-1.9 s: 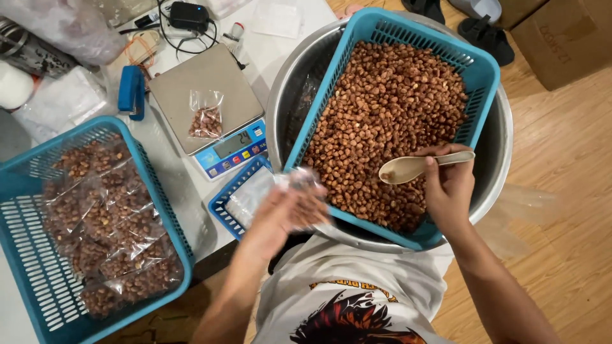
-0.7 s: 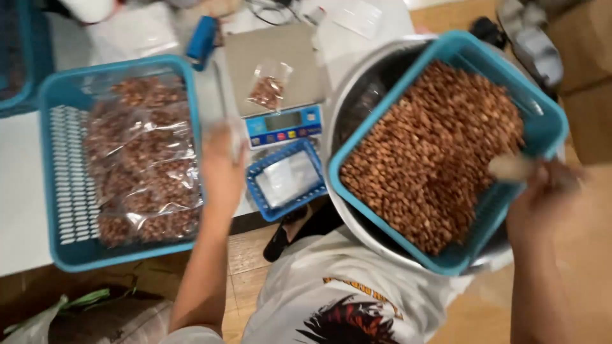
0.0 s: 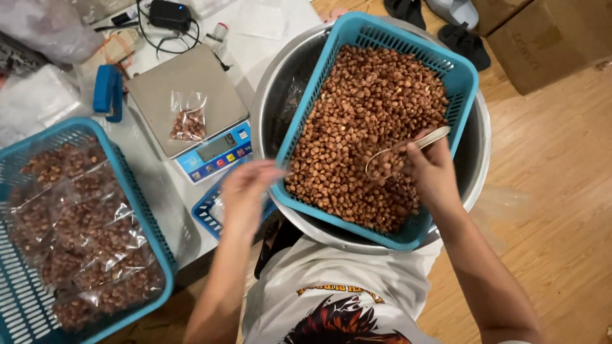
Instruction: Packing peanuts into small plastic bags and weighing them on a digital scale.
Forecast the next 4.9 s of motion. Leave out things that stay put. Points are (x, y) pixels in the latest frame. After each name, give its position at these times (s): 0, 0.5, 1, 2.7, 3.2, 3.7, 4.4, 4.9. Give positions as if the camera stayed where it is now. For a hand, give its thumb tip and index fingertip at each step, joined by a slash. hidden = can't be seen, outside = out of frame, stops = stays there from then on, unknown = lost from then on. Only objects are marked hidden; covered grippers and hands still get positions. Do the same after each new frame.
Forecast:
cream plastic spoon: (404, 153) (418, 140) (422, 146) (375, 157) (420, 141) (401, 152) (448, 109) (415, 120)
small clear bag of peanuts: (270, 174) (374, 172) (237, 142) (199, 114) stops
left hand: (278, 169)/(273, 159) (379, 167)/(378, 149) (220, 121)/(233, 113) (251, 140)/(252, 132) (355, 177)/(352, 158) (361, 160)/(363, 147) (351, 151)/(358, 131) (358, 158)/(364, 146)
right hand: (411, 141)/(418, 140) (425, 131)/(437, 131) (433, 139)/(444, 134) (380, 148)/(394, 130) (427, 133)/(431, 135) (408, 147)/(414, 143) (456, 103)/(470, 100) (431, 110)/(439, 108)

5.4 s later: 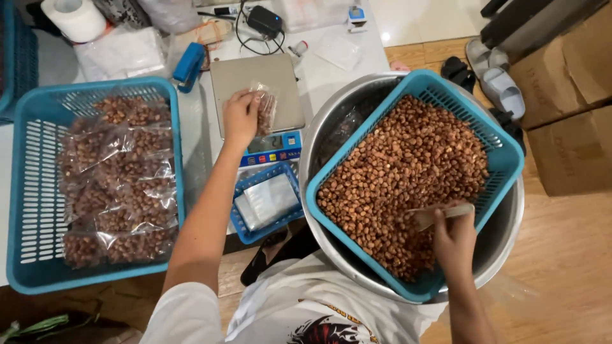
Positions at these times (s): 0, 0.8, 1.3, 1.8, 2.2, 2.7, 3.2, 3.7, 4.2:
cream plastic spoon: (437, 215) (418, 202) (404, 215) (439, 219) (443, 220) (409, 228) (452, 217) (458, 211) (427, 211)
small clear bag of peanuts: (297, 151) (375, 241) (382, 267) (273, 125) (253, 117) stops
small clear bag of peanuts: (264, 108) (270, 112) (270, 112) (251, 95) (236, 81) (344, 259) (145, 112) hidden hidden
small clear bag of peanuts: hidden hidden hidden hidden hidden hidden hidden (273, 190) (325, 186)
left hand: (260, 96)/(262, 94) (385, 219)/(391, 216) (392, 241)/(398, 243) (270, 109)/(275, 120) (231, 75)/(208, 58) (347, 232)/(361, 224) (161, 118)/(160, 110) (285, 215)/(289, 207) (331, 181)/(328, 177)
right hand: (441, 209)/(453, 207) (431, 198)/(441, 200) (417, 208)/(424, 206) (450, 212)/(462, 212) (456, 216)/(466, 216) (422, 230)/(433, 228) (468, 210)/(469, 210) (464, 204)/(464, 202) (435, 205)/(445, 204)

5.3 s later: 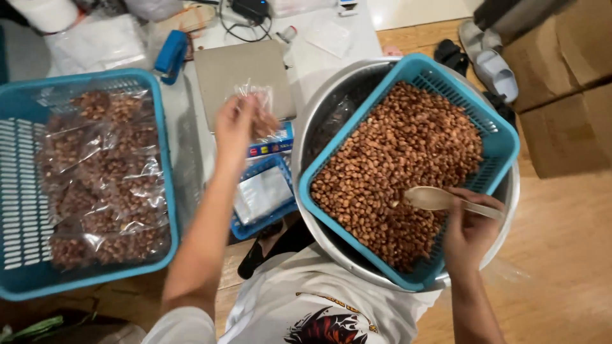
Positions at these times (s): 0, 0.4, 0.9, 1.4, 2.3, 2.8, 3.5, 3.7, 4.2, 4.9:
cream plastic spoon: (449, 202) (449, 208) (421, 193) (397, 206) (429, 211) (433, 215) (426, 217) (439, 212) (463, 180) (441, 191)
small clear bag of peanuts: (221, 80) (210, 68) (355, 216) (370, 256) (238, 94) stops
small clear bag of peanuts: (258, 113) (244, 103) (244, 103) (244, 103) (219, 77) (200, 58) (276, 244) (183, 203) hidden hidden
left hand: (261, 103)/(265, 109) (216, 65)/(201, 47) (360, 195)/(368, 191) (386, 240)/(395, 239) (228, 69)/(233, 67) (213, 57)/(198, 44) (289, 222)/(301, 232) (187, 198)/(198, 187) (231, 188)/(234, 178) (358, 193)/(359, 181)
right hand: (460, 198)/(472, 199) (457, 209)/(470, 212) (431, 188)/(447, 194) (406, 198)/(419, 197) (439, 207)/(454, 206) (441, 211)/(454, 213) (440, 209)/(454, 216) (451, 202)/(472, 202) (473, 180)/(475, 178) (452, 185)/(464, 182)

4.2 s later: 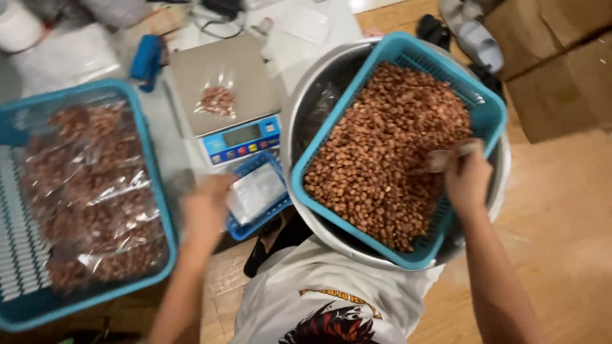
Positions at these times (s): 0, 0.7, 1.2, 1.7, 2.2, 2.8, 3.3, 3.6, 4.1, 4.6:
cream plastic spoon: (449, 156) (427, 170) (447, 170) (428, 194) (437, 190) (442, 161) (395, 175) (422, 165) (445, 164) (421, 177)
small clear bag of peanuts: (217, 97) (217, 97) (217, 97) (154, 114) (62, 137) hidden hidden hidden hidden hidden
small clear bag of peanuts: hidden (344, 182) (383, 192) (223, 96) (220, 107) (220, 107) (220, 107) (220, 107) (220, 107) (260, 144)
small clear bag of peanuts: hidden hidden hidden hidden hidden (261, 189) (263, 174) (353, 186) (378, 187) (230, 109)
left hand: (219, 191)/(221, 181) (344, 181)/(343, 170) (393, 183)/(394, 168) (211, 84)/(219, 85) (44, 139)/(38, 139) (258, 195)/(263, 182) (258, 163)/(260, 158) (346, 185)/(347, 168) (383, 178)/(379, 158) (220, 89)/(218, 90)
right hand: (459, 155)/(461, 152) (436, 163)/(448, 159) (445, 172)/(446, 183) (437, 190)/(450, 187) (437, 176)/(450, 180) (445, 163)/(454, 158) (384, 176)/(392, 171) (428, 160)/(439, 156) (448, 164)/(458, 171) (431, 171)/(438, 170)

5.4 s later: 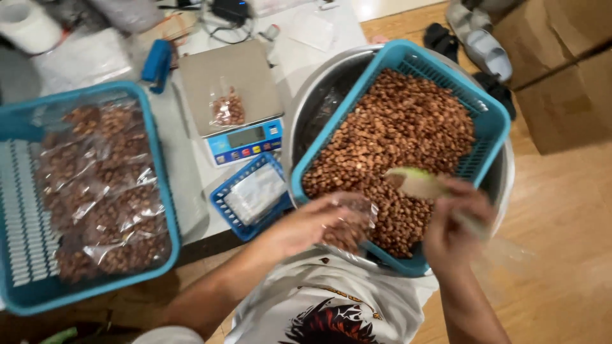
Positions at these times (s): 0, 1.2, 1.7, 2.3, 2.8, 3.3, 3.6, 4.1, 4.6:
cream plastic spoon: (435, 191) (425, 187) (404, 213) (439, 216) (437, 224) (494, 99) (435, 120) (425, 186) (415, 178)
small clear bag of peanuts: (348, 226) (232, 104) stops
small clear bag of peanuts: (227, 104) (265, 155) (311, 234) hidden hidden hidden hidden hidden hidden
small clear bag of peanuts: hidden hidden hidden hidden hidden hidden (271, 181) (265, 177) (386, 190)
left hand: (351, 205)/(350, 204) (247, 137)/(265, 146) (306, 226)/(321, 216) (197, 188)/(180, 182) (324, 269)/(335, 256) (371, 215)/(389, 180) (282, 180)/(278, 179) (254, 169)/(261, 170) (382, 192)/(382, 170)
right hand: (434, 195)/(447, 204) (432, 183)/(440, 182) (410, 215)/(416, 218) (449, 212)/(460, 216) (449, 221)/(459, 223) (500, 98)/(509, 105) (437, 123)/(447, 124) (432, 178)/(440, 177) (423, 170)/(433, 170)

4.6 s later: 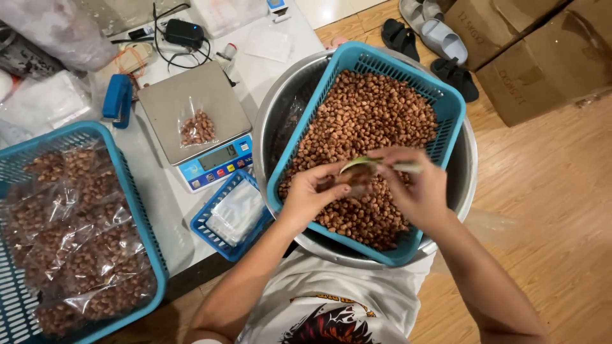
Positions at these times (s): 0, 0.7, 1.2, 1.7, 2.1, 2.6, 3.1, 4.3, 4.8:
cream plastic spoon: (375, 167) (418, 147) (373, 152) (408, 142) (400, 152) (428, 130) (415, 133) (416, 174) (400, 154)
small clear bag of peanuts: (197, 125) (197, 125) (197, 125) (197, 125) (197, 125) (197, 125) (197, 125) (197, 125) (95, 186)
small clear bag of peanuts: (354, 183) (349, 218) (352, 217) (350, 218) (340, 166) (355, 173) (342, 155) (186, 109) (194, 132)
left hand: (349, 185)/(347, 164) (311, 228)/(355, 231) (350, 232)/(351, 224) (346, 228)/(362, 217) (333, 159)/(334, 155) (354, 167)/(355, 159) (347, 150)/(346, 143) (165, 102)/(160, 96) (109, 187)/(82, 183)
right hand: (381, 159)/(390, 157) (427, 140)/(431, 135) (370, 147)/(377, 143) (422, 134)/(420, 133) (394, 153)/(402, 149) (441, 119)/(455, 112) (429, 123)/(438, 119) (424, 158)/(433, 169) (408, 142)/(415, 148)

